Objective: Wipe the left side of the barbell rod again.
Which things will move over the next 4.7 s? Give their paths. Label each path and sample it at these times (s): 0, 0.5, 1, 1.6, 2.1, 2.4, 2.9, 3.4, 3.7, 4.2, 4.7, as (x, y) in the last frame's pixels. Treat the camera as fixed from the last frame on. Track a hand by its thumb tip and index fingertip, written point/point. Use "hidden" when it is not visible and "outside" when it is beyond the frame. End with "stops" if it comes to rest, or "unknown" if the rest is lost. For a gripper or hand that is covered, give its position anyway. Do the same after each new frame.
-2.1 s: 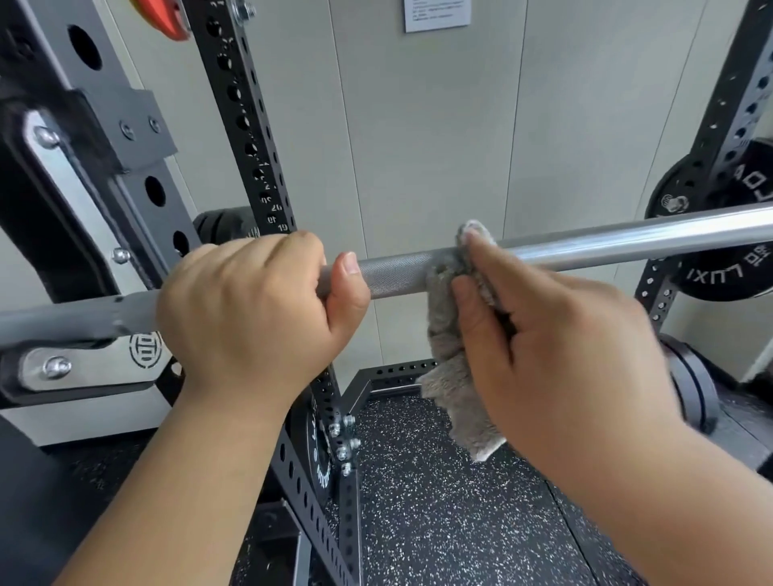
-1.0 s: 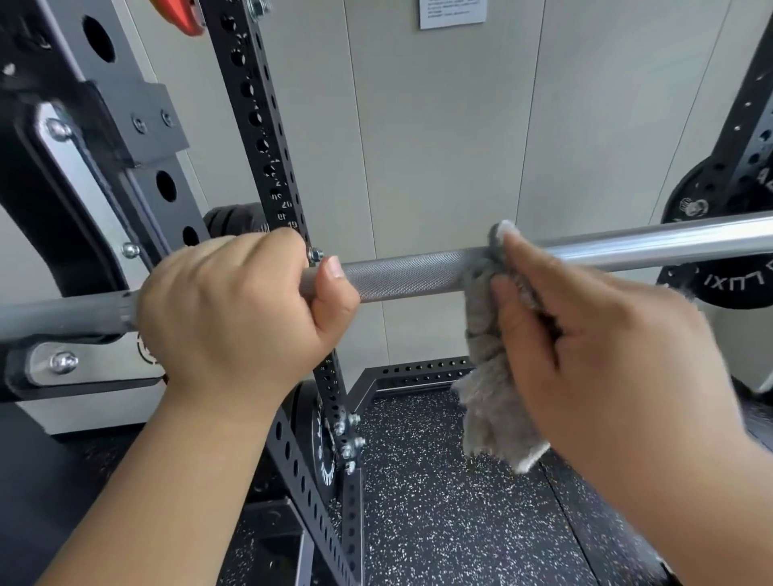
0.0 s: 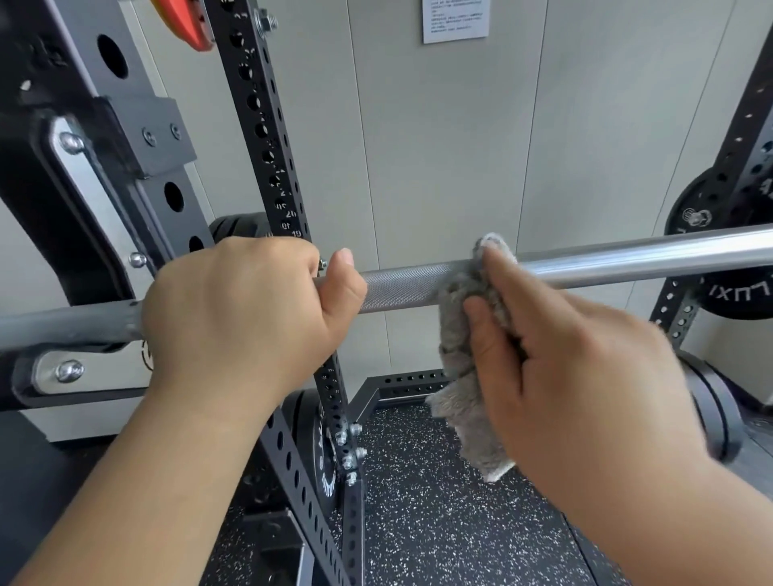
grey cleaning cloth: (464, 369) (484, 367) (471, 383) (467, 382) (462, 381) (463, 394) (470, 384) (488, 377) (486, 376) (456, 388) (421, 388)
left hand: (332, 245)/(281, 307) (328, 248)/(281, 306) (320, 251)/(282, 304) (322, 248)/(284, 300) (322, 248)/(284, 302) (318, 247)/(283, 302) (312, 251)/(283, 302) (308, 253)/(288, 299) (313, 248)/(288, 301) (345, 256)/(301, 318) (371, 247)/(302, 307)
right hand: (474, 307)/(475, 252) (495, 302)/(491, 249) (483, 317)/(480, 261) (479, 314)/(474, 253) (479, 323)/(474, 259) (477, 333)/(466, 264) (486, 324)/(474, 257) (506, 302)/(492, 240) (509, 305)/(495, 244) (473, 322)/(466, 254) (437, 338)/(440, 270)

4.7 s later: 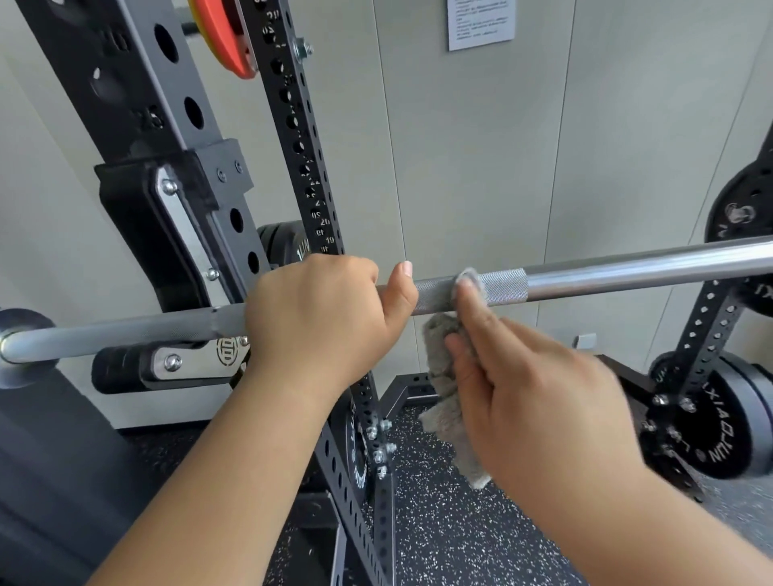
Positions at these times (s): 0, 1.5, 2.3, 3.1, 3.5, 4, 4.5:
grey cleaning cloth: (443, 381) (442, 379) (475, 371) (430, 396) (449, 374) (400, 391) (431, 376)
steel barbell: (432, 294) (425, 295) (425, 297) (412, 297) (406, 297) (385, 301) (387, 301)
left hand: (401, 264)/(344, 313) (364, 265)/(356, 300) (373, 262)/(328, 320) (361, 260)/(331, 308) (365, 264)/(323, 313) (343, 266)/(301, 320) (328, 267)/(301, 312)
right hand: (456, 339)/(459, 281) (456, 329)/(459, 272) (489, 314)/(491, 257) (436, 331)/(436, 278) (457, 306)/(457, 255) (408, 342)/(408, 285) (439, 317)/(437, 263)

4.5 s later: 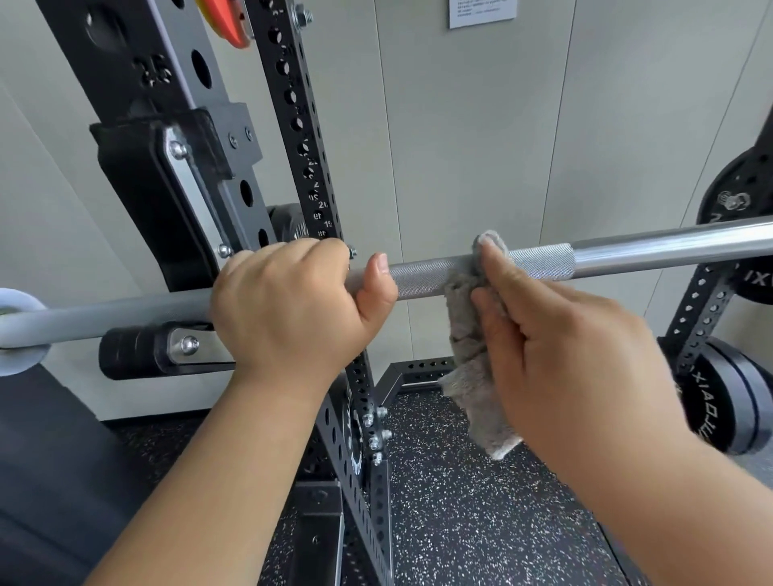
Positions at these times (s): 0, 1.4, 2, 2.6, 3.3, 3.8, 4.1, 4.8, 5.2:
grey cleaning cloth: (472, 356) (459, 356) (463, 360) (458, 355) (407, 378) (423, 362) (422, 360) (371, 383) (378, 379)
steel barbell: (423, 277) (405, 279) (410, 278) (408, 278) (383, 282) (379, 282) (376, 283) (329, 287) (326, 290)
left hand: (362, 238)/(328, 290) (378, 227)/(319, 290) (350, 245)/(315, 294) (347, 239)/(313, 289) (340, 260)/(311, 302) (308, 245)/(301, 301) (302, 250)/(299, 297) (264, 233)/(273, 249) (143, 252)/(117, 320)
right hand: (483, 293)/(477, 236) (469, 286)/(456, 235) (474, 292)/(463, 235) (469, 286)/(461, 235) (414, 318)/(409, 262) (433, 288)/(426, 241) (430, 291)/(420, 241) (374, 320)/(368, 267) (378, 294)/(371, 255)

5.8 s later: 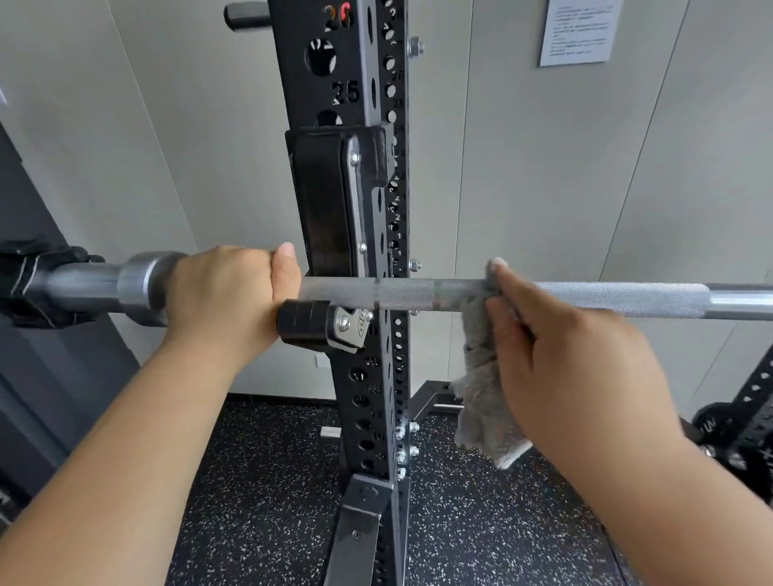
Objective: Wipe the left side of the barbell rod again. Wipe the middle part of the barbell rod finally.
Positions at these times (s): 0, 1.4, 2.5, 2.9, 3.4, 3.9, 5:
grey cleaning cloth: (483, 375) (432, 402) (446, 374) (435, 369) (470, 351) (513, 334) (702, 342)
steel barbell: (417, 295) (405, 293) (363, 293) (354, 291) (379, 292) (327, 289) (462, 295)
left hand: (283, 245)/(266, 296) (265, 250)/(263, 289) (210, 226)/(188, 272) (216, 249)/(191, 288) (310, 214)/(311, 247) (414, 296)/(424, 294) (570, 292)/(574, 285)
right hand: (495, 303)/(486, 264) (450, 349)/(441, 287) (450, 298)/(445, 268) (439, 309)/(436, 268) (467, 297)/(470, 282) (496, 327)/(501, 280) (683, 317)/(644, 274)

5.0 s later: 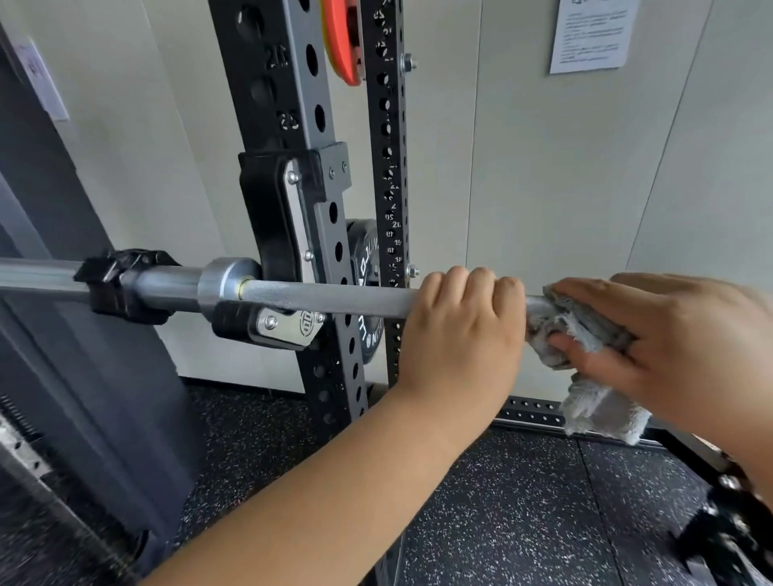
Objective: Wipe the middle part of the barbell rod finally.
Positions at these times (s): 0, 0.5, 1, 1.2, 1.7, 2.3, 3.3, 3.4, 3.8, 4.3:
grey cleaning cloth: (586, 356) (554, 370) (362, 340) (375, 331) (335, 329) (316, 336) (292, 328) (310, 326) (343, 335) (306, 334)
steel barbell: (380, 302) (340, 297) (308, 297) (293, 296) (276, 294) (268, 292) (260, 292) (274, 293) (277, 294) (267, 293)
left hand: (481, 303)/(493, 297) (479, 319)/(458, 289) (241, 232)/(250, 255) (240, 246)/(245, 272) (224, 242)/(244, 266) stops
right hand: (556, 331)/(552, 290) (539, 313)/(541, 287) (372, 318)/(374, 280) (352, 307)/(382, 280) (348, 329)/(313, 269) (301, 333)/(260, 290) (287, 314)/(237, 247) (309, 317)/(260, 247) (345, 324)/(319, 276) (294, 300)/(327, 300)

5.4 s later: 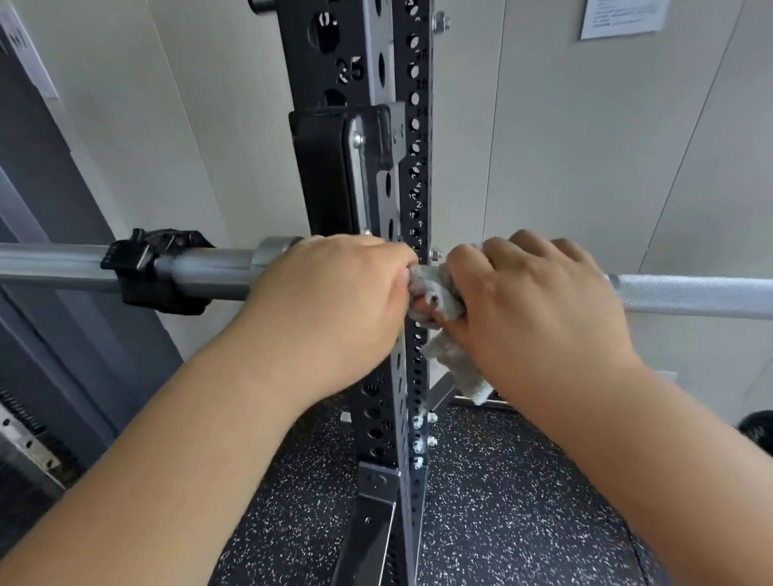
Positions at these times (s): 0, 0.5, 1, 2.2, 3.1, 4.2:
grey cleaning cloth: (440, 320) (577, 339) (618, 367) (597, 348) (550, 336) (556, 327)
steel barbell: (405, 284) (525, 287) (545, 289) (548, 288) (521, 286) (500, 287)
left hand: (399, 254)/(411, 277) (493, 238)/(467, 290) (487, 243)/(473, 292) (486, 252)/(478, 283) (517, 244)/(459, 289) (459, 247)/(450, 277)
right hand: (441, 290)/(484, 292) (591, 310)/(592, 264) (631, 302)/(661, 296) (621, 251)/(664, 299) (556, 267)/(602, 298) (530, 281)/(589, 297)

